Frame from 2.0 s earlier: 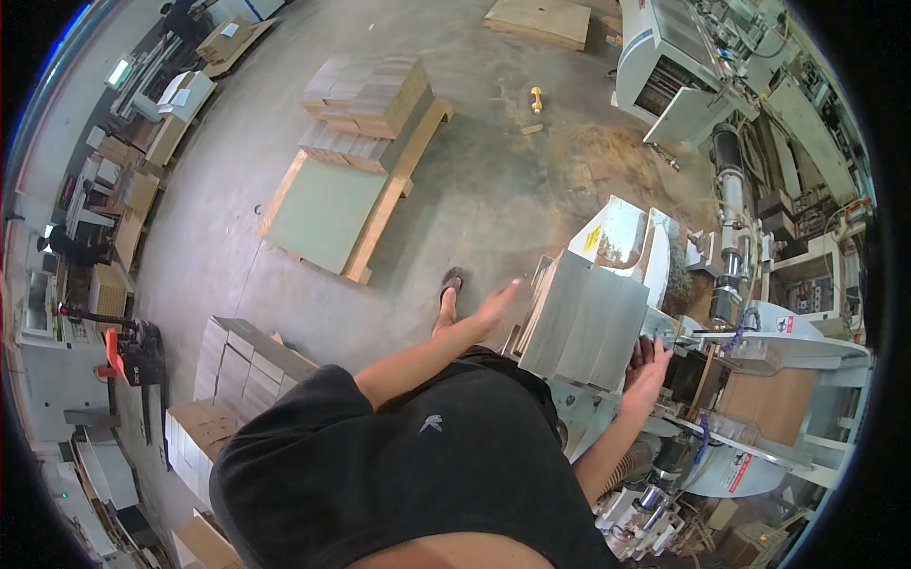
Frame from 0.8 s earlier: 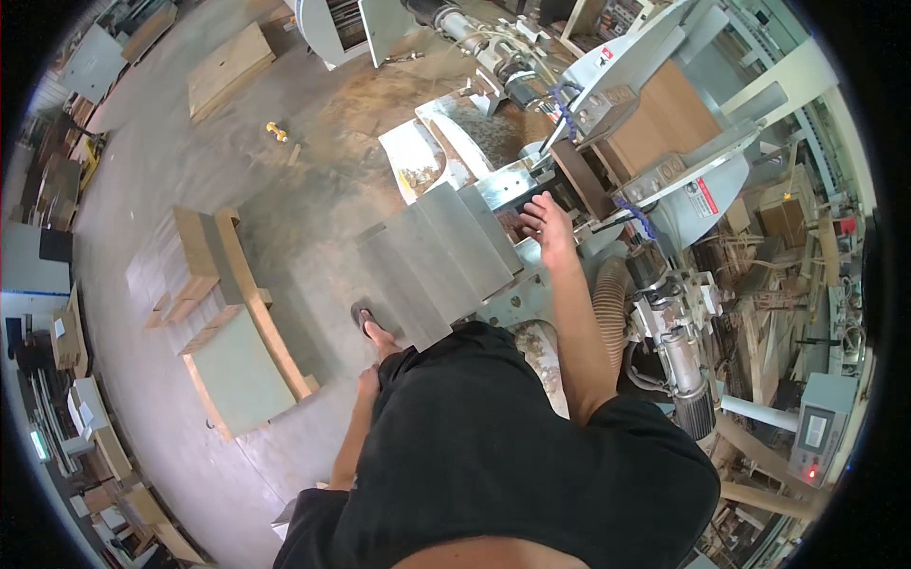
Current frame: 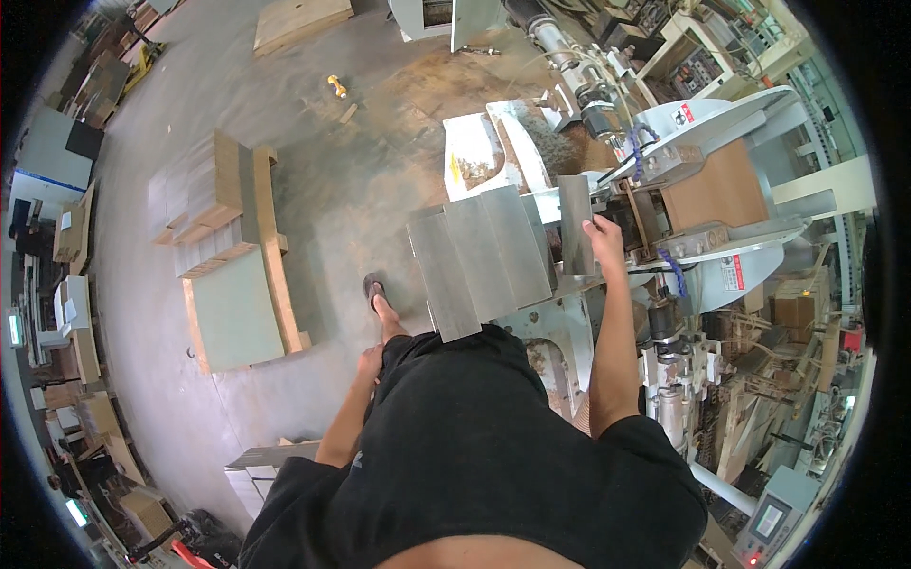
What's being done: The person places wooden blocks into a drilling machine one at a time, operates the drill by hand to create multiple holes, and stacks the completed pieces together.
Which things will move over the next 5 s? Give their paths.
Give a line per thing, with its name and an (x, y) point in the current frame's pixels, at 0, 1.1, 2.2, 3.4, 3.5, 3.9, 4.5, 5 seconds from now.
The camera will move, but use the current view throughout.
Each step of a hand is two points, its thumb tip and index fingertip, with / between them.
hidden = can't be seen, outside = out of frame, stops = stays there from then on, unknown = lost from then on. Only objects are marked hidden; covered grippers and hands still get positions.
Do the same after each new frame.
grey wooden board: (575, 225) (539, 244) (539, 244) (539, 244) (539, 244) hidden hidden hidden
grey wooden board: hidden hidden hidden (584, 212) (579, 229) (530, 240) stops
left hand: (382, 346)/(382, 350) (421, 169)/(443, 182) (493, 175)/(485, 190) (347, 369)/(354, 384) (350, 359)/(358, 372) (375, 260)/(393, 256) (411, 243)/(428, 237) (394, 248)/(425, 240)
right hand: (584, 224)/(588, 232) (554, 337)/(535, 325) (549, 316)/(528, 285) (594, 234)/(601, 232) (589, 229)/(597, 231) (545, 236)/(544, 230) (522, 229)/(524, 215) (521, 231)/(521, 213)

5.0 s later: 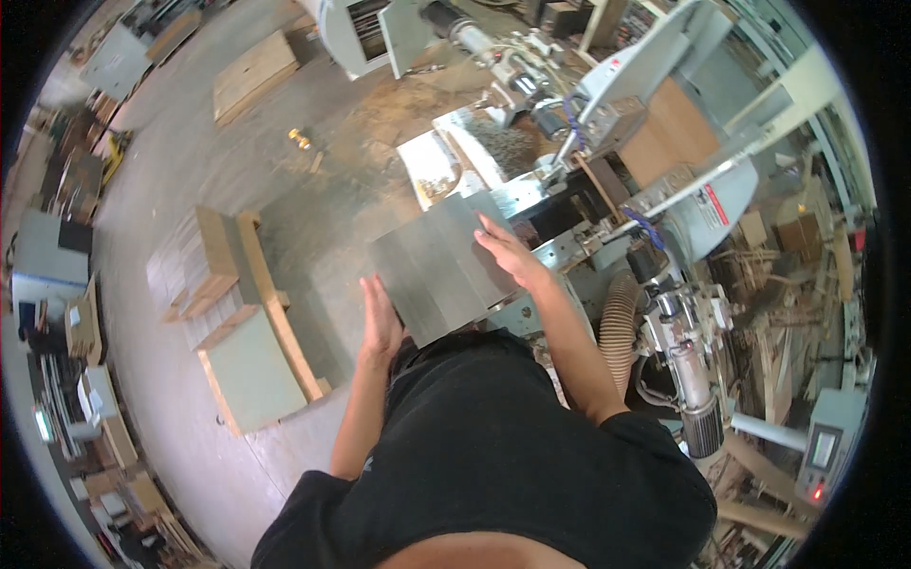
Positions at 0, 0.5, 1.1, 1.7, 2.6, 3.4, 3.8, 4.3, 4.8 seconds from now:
grey wooden board: hidden hidden (569, 184) (545, 214) (501, 236) stops
grey wooden board: hidden hidden hidden hidden (602, 182) (602, 182) (602, 182) (602, 182) (560, 194)
left hand: (362, 278)/(393, 264) (387, 359)/(377, 362) (398, 378)/(389, 374) (394, 372)/(388, 367) (417, 315)/(410, 309) (416, 302)/(410, 303) (379, 322)/(385, 328) (389, 366)/(384, 360) (387, 356)/(386, 359)
right hand: (478, 232)/(478, 215) (551, 237)/(546, 231) (567, 205)/(585, 189) (556, 214)/(562, 208) (535, 241)/(523, 248) (536, 249)/(522, 258) (539, 253)/(528, 264) (553, 252)/(546, 259) (564, 216)/(581, 194)

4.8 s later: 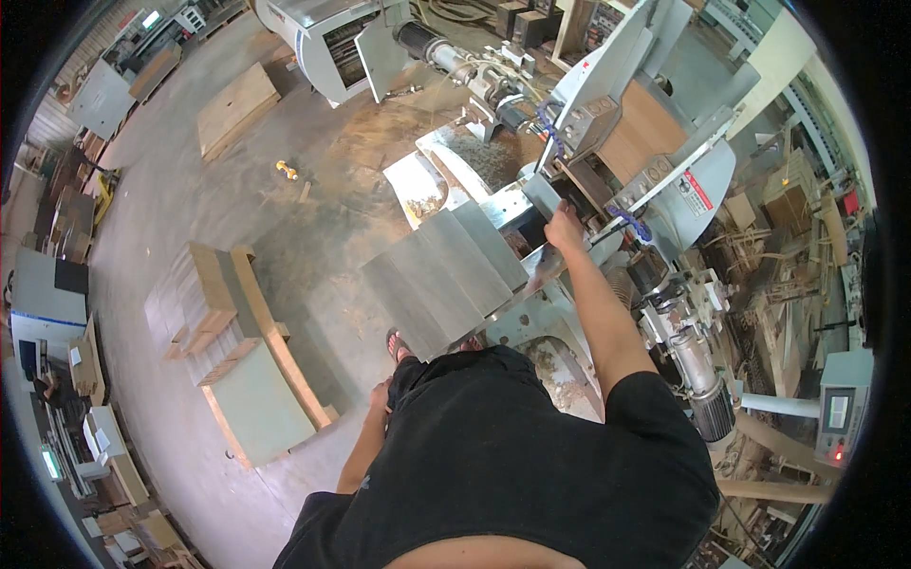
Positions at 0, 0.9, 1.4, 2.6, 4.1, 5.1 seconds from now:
grey wooden board: (545, 201) (493, 243) (499, 241) (493, 245) hidden hidden
grey wooden board: hidden hidden hidden (587, 184) (502, 241) (492, 245)
right hand: (551, 222)/(565, 199) (504, 241)/(505, 239) (508, 252)/(503, 246) (504, 256)/(501, 248) (516, 234)/(515, 229) (529, 262)/(519, 265)

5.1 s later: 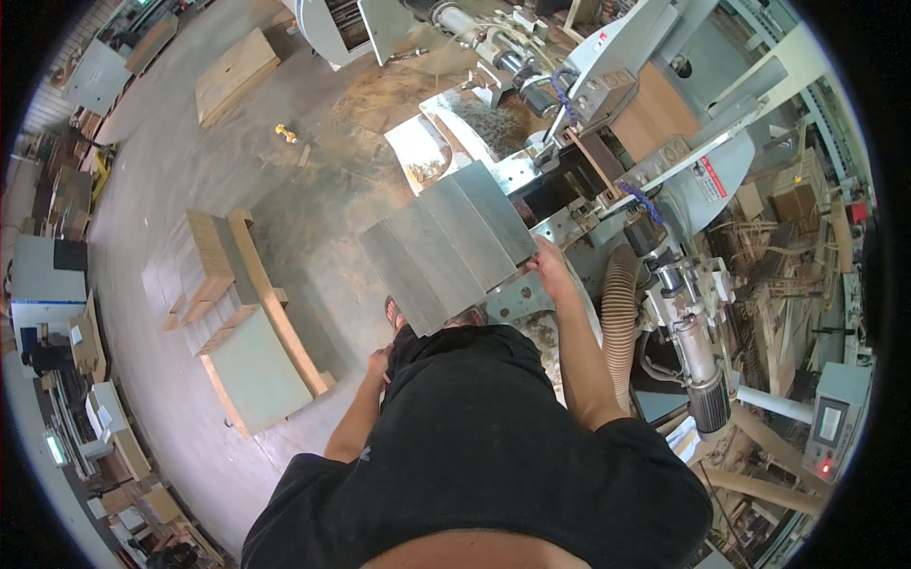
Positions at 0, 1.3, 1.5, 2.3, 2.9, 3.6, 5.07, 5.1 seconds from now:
grey wooden board: (602, 161) (602, 161) (559, 174) (521, 195) (500, 212) stops
grey wooden board: hidden hidden hidden hidden hidden (603, 163) (554, 171) (555, 171)
right hand: (534, 234)/(524, 236) (538, 234)/(532, 231) (555, 198)/(560, 195) (539, 191)/(539, 188) (541, 196)/(527, 203) (534, 233)/(525, 236) (566, 186)/(577, 177) (567, 188)/(576, 181)

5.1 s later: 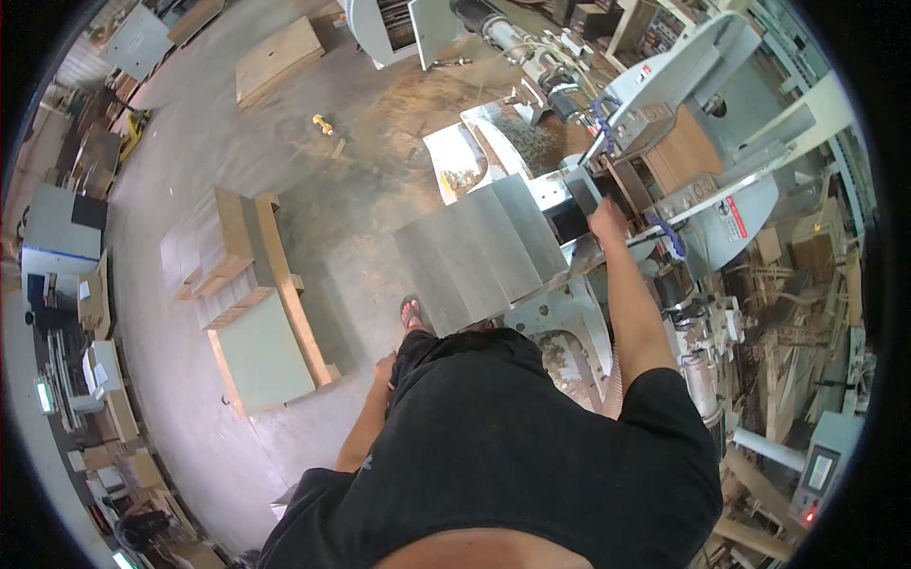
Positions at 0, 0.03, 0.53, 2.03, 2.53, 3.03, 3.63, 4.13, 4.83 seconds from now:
grey wooden board: (585, 195) (586, 194) (565, 200) (532, 226) (532, 226) (532, 226) (532, 226) hidden hidden
grey wooden board: hidden hidden hidden (632, 189) (632, 189) (632, 189) (582, 195) (541, 226) (536, 229)
right hand: (595, 211)/(606, 203) (595, 213)/(605, 207) (583, 203)/(583, 200) (553, 259)/(550, 257) (556, 255)/(551, 258) (562, 252)/(558, 255) (595, 211)/(603, 202) (557, 225)/(555, 220) (566, 253)/(567, 253)

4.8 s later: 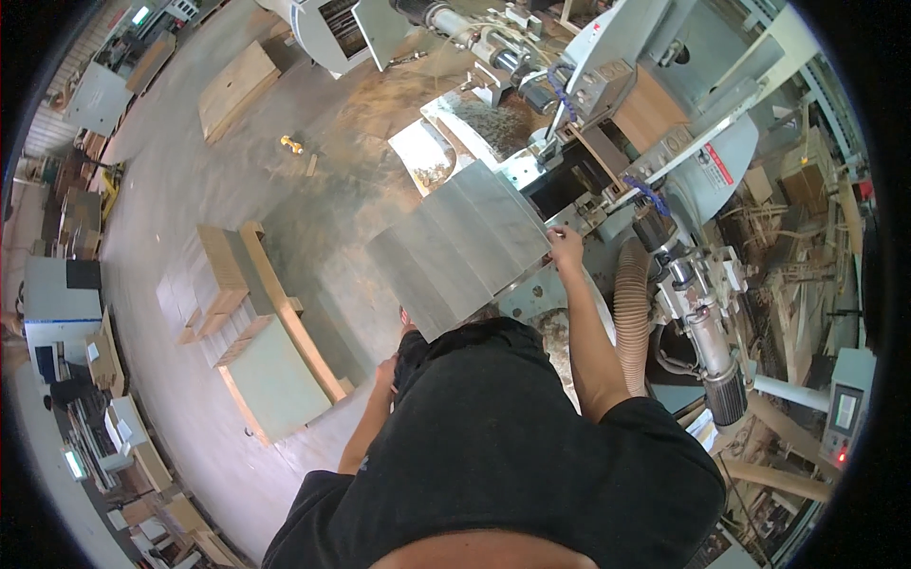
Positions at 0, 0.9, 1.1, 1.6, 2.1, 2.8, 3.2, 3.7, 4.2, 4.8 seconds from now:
grey wooden board: (605, 152) (605, 152) (605, 152) (588, 161) (554, 170) (517, 212) stops
right hand: (549, 230)/(550, 230) (552, 237)/(551, 233) (563, 230)/(562, 229) (571, 181)/(579, 172) (567, 178)/(575, 172) (532, 206)/(535, 203) (546, 230)/(551, 232) (545, 230)/(551, 232) (545, 229)/(551, 231) (565, 211)/(571, 211)

